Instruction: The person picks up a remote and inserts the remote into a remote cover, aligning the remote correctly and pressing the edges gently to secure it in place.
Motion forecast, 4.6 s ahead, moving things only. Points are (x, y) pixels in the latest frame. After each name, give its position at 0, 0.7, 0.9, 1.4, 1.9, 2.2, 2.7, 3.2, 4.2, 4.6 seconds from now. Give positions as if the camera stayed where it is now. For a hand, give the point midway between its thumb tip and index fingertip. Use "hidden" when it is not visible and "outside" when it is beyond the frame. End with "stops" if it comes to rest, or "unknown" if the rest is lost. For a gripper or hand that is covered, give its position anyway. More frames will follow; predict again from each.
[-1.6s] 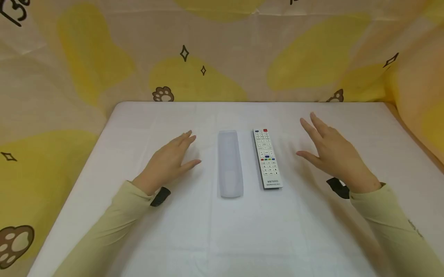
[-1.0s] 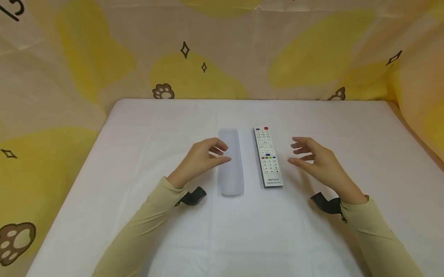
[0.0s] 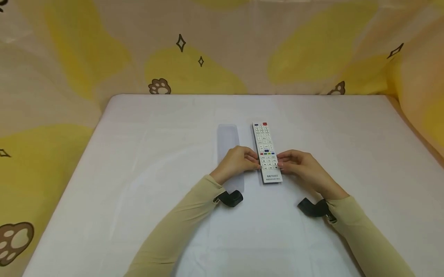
left hand: (258, 164) (258, 164) (259, 164) (260, 161) (260, 159) (259, 159) (260, 160) (262, 160) (269, 163) (271, 165)

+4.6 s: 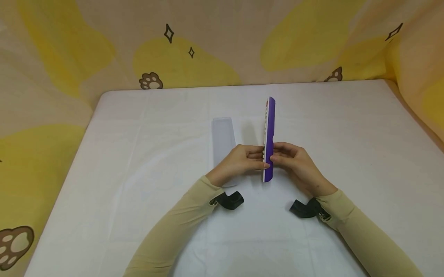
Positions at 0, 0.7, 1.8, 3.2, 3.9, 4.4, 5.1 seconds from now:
white and purple remote control: (268, 139) (268, 139) (266, 141) (263, 148) stops
left hand: (267, 157) (266, 159) (260, 155) (257, 156) (257, 154) (255, 152) (219, 153)
right hand: (266, 152) (269, 153) (270, 152) (269, 154) (270, 155) (272, 154) (253, 154)

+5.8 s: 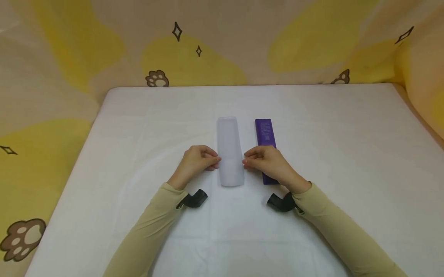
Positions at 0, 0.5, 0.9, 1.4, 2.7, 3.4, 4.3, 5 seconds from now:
left hand: (216, 159) (223, 162) (225, 162) (224, 159) (223, 157) (226, 154) (227, 149) (225, 149)
right hand: (242, 160) (244, 158) (245, 158) (245, 155) (241, 156) (243, 156) (242, 154) (261, 152)

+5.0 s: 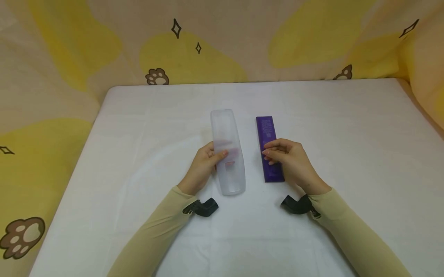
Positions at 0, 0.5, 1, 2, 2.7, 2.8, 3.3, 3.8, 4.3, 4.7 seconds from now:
white and purple remote control: (270, 148) (270, 148) (270, 149) (269, 148) (266, 146) (267, 145) (272, 148) (271, 151) (270, 152) (266, 157)
translucent silicone remote cover: (228, 152) (229, 154) (237, 158) (250, 157) (240, 148) (240, 148) (240, 148) (231, 138) (228, 136) (227, 135)
left hand: (226, 148) (228, 149) (234, 153) (245, 150) (236, 143) (236, 143) (235, 141) (226, 133) (224, 131) (223, 130)
right hand: (263, 150) (273, 150) (275, 151) (272, 155) (270, 154) (271, 154) (273, 150) (268, 152) (268, 153) (264, 157)

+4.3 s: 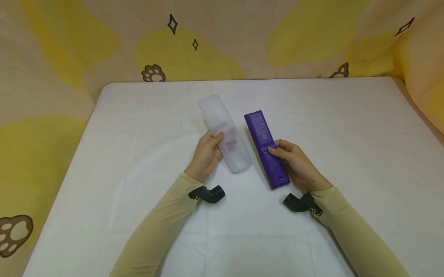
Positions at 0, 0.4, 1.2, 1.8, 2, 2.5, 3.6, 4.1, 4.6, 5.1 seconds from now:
white and purple remote control: (267, 149) (263, 154) (260, 160) (258, 162) (258, 162) (259, 162) (258, 165) (255, 165) stops
translucent silicone remote cover: (225, 134) (224, 133) (220, 131) (215, 128) (214, 126) (218, 121) stops
left hand: (221, 129) (220, 127) (217, 128) (213, 124) (213, 122) (220, 123) (219, 121) (218, 121) (219, 124) (221, 126)
right hand: (265, 150) (261, 154) (258, 160) (257, 162) (256, 162) (256, 162) (254, 165) (252, 164) stops

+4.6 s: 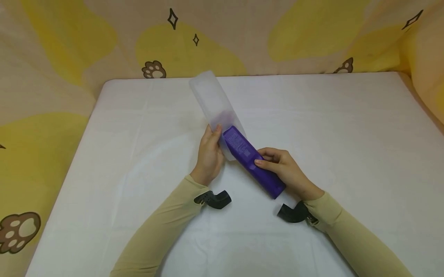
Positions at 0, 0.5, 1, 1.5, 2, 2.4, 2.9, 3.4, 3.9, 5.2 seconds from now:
white and purple remote control: (253, 162) (253, 161) (253, 160) (252, 160) (249, 159) (248, 161) (246, 162) (240, 156) (240, 152) (241, 149)
left hand: (220, 122) (222, 123) (224, 124) (226, 125) (230, 128) (231, 127) (230, 127) (222, 121) (223, 124) (228, 126)
right hand: (252, 160) (251, 160) (250, 159) (249, 159) (248, 159) (246, 162) (245, 162) (244, 165) (245, 163) (245, 160)

